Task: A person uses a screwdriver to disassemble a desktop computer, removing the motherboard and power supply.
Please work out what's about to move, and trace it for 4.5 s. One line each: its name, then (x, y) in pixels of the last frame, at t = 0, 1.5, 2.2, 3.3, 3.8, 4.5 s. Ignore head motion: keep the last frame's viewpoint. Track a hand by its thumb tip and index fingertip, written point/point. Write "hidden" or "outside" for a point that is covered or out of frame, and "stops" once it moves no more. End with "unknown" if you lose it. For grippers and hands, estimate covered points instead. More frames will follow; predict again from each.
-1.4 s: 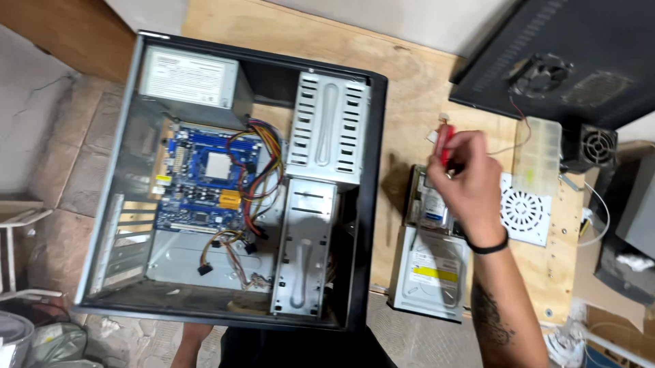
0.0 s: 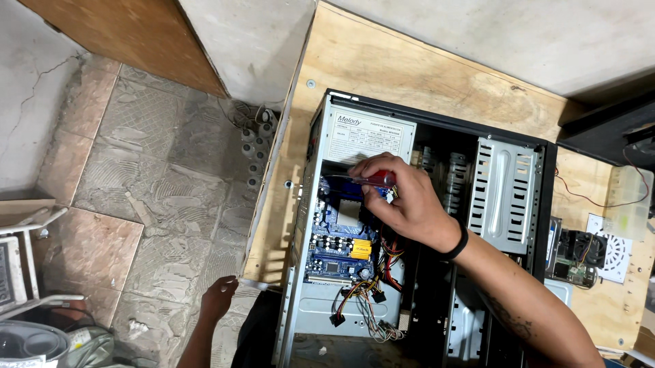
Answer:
left hand: (237, 280)/(237, 277) (327, 172)/(341, 188) (383, 168)/(337, 171) (402, 190)/(356, 158) (315, 177)/(369, 173) (359, 169)/(363, 160)
right hand: (365, 187)/(367, 175) (350, 181)/(347, 181) (345, 187)/(351, 167) (349, 194)/(359, 170) (358, 180)/(335, 151) (346, 182)/(337, 169)

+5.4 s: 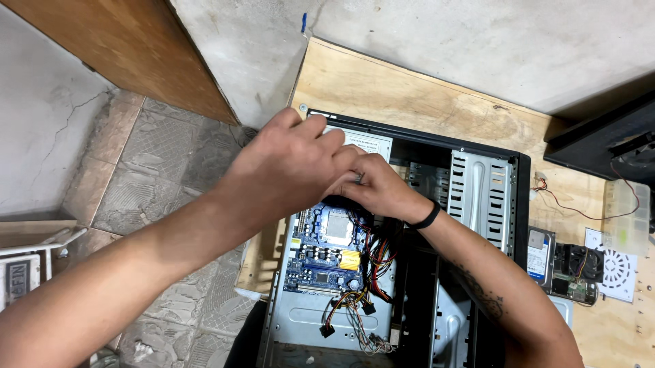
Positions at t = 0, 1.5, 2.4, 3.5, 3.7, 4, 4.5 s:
red-handled screwdriver: hidden hidden (349, 175) (357, 185) (358, 185) (358, 184) hidden
left hand: (357, 168)/(308, 169) (334, 175)/(330, 171) (298, 186)/(284, 177) (347, 185)/(356, 173) (347, 183)/(357, 176) (346, 185)/(355, 177) (343, 185)/(353, 181)
right hand: (328, 190)/(324, 173) (320, 204)/(322, 161) (354, 181)/(344, 158) (347, 184)/(339, 174) (349, 182)/(344, 181) (348, 183)/(344, 181) (345, 185)/(338, 179)

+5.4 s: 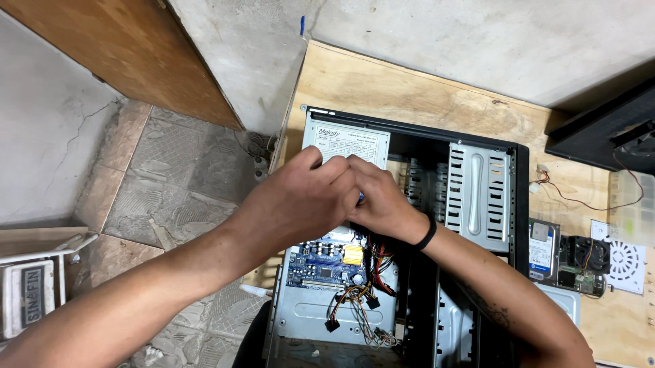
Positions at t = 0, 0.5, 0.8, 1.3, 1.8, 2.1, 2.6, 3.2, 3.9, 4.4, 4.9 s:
red-handled screwdriver: hidden (355, 187) (361, 175) (500, 185) outside outside outside (612, 264) (547, 248) (621, 213) (559, 210)
left hand: (353, 208)/(326, 198) (354, 192)/(318, 171) (319, 184)/(290, 171) (350, 222)/(363, 192) (476, 249)/(491, 247) (613, 288)/(634, 293) (651, 284)/outside (614, 258)/(612, 254) (545, 247)/(549, 207) (479, 237)/(484, 201) (353, 226)/(351, 192)
right hand: (328, 207)/(334, 190) (348, 195)/(340, 181) (359, 183)/(353, 168) (520, 197)/(532, 172) outside (641, 297)/(646, 288) outside (601, 261)/(603, 254) (528, 245)/(537, 252) (616, 231)/(611, 205) (566, 202)/(559, 193)

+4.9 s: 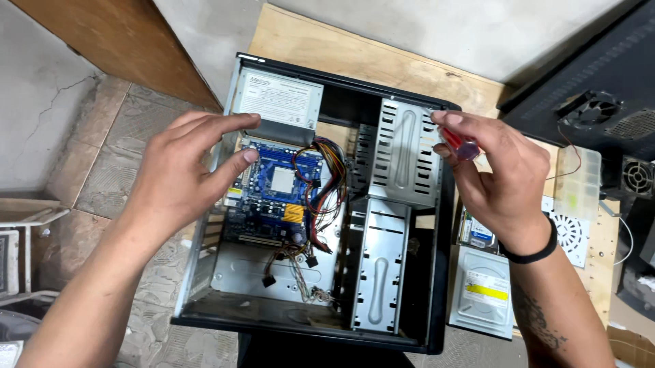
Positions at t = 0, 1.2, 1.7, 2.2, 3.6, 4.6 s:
red-handled screwdriver: (456, 142) (330, 196) (331, 198) hidden hidden hidden
left hand: (257, 156)/(256, 121) (303, 187)/(337, 180) (316, 191)/(338, 188) (297, 224)/(326, 241) (355, 241)/(309, 230) (335, 239)/(316, 209)
right hand: (469, 138)/(449, 119) (333, 212)/(336, 188) (331, 212)/(335, 196) (315, 246)/(296, 234) (312, 241)/(327, 213) (306, 254)/(305, 205)

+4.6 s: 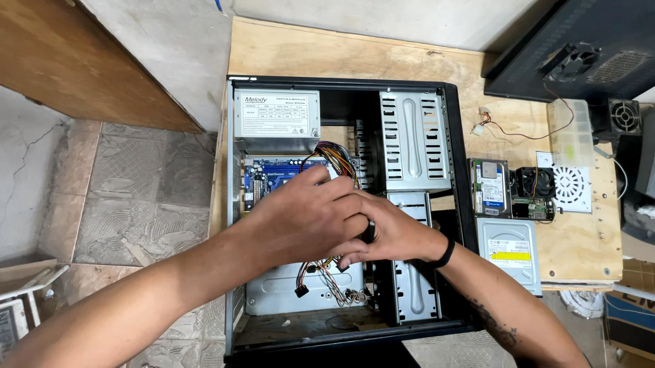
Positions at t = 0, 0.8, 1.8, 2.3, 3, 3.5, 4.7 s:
red-handled screwdriver: hidden hidden hidden hidden (355, 220) (396, 196) (592, 220)
left hand: (369, 246)/(344, 221) (360, 247)/(344, 232) (361, 242)/(341, 229) (349, 239)/(351, 243) (370, 235)/(334, 212) (310, 204)/(309, 200) (549, 209)/(559, 202)
right hand: (341, 265)/(329, 217) (358, 228)/(328, 220) (340, 262)/(326, 219) (346, 241)/(345, 241) (347, 237)/(354, 231) (392, 211)/(395, 193) (569, 211)/(575, 197)

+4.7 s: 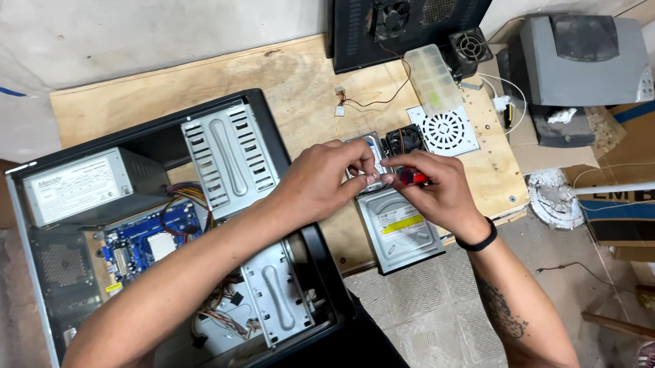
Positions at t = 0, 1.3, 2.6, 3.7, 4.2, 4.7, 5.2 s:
red-handled screwdriver: (406, 177) (377, 153) (128, 204) hidden hidden hidden hidden
left hand: (368, 180)/(373, 170) (254, 178)/(247, 172) (11, 287)/(14, 267) (66, 321)/(78, 308) (66, 323)/(80, 311) (59, 345)/(78, 321) (38, 328)/(50, 334)
right hand: (387, 175)/(381, 161) (362, 161)/(368, 163) (137, 210)/(122, 173) (132, 302)/(130, 292) (127, 308)/(113, 294) (129, 313)/(116, 301) (107, 317)/(95, 314)

